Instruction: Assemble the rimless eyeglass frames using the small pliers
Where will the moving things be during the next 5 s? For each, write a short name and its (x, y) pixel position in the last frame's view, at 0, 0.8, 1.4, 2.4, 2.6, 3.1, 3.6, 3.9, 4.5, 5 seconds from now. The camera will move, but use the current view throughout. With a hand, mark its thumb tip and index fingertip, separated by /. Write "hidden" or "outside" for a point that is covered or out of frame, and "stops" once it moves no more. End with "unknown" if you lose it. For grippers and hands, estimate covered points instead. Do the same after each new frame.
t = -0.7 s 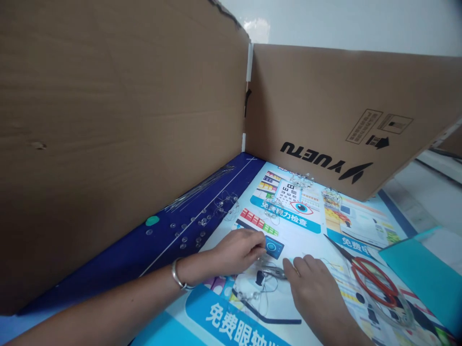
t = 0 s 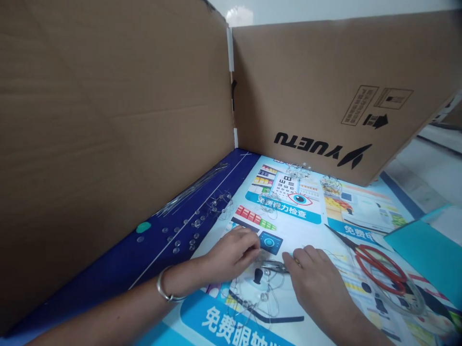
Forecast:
left hand: (258, 250)/(257, 255) (259, 253)/(257, 259) (259, 258)/(257, 262) (260, 261)/(258, 266) (259, 260)/(258, 264) (260, 258)/(257, 262) stops
right hand: (295, 267)/(284, 257) (292, 267)/(282, 258) (291, 268)/(281, 259) (292, 269)/(282, 263) (293, 269)/(283, 262) (292, 273)/(283, 263) (292, 276)/(283, 267) (293, 277)/(285, 270) stops

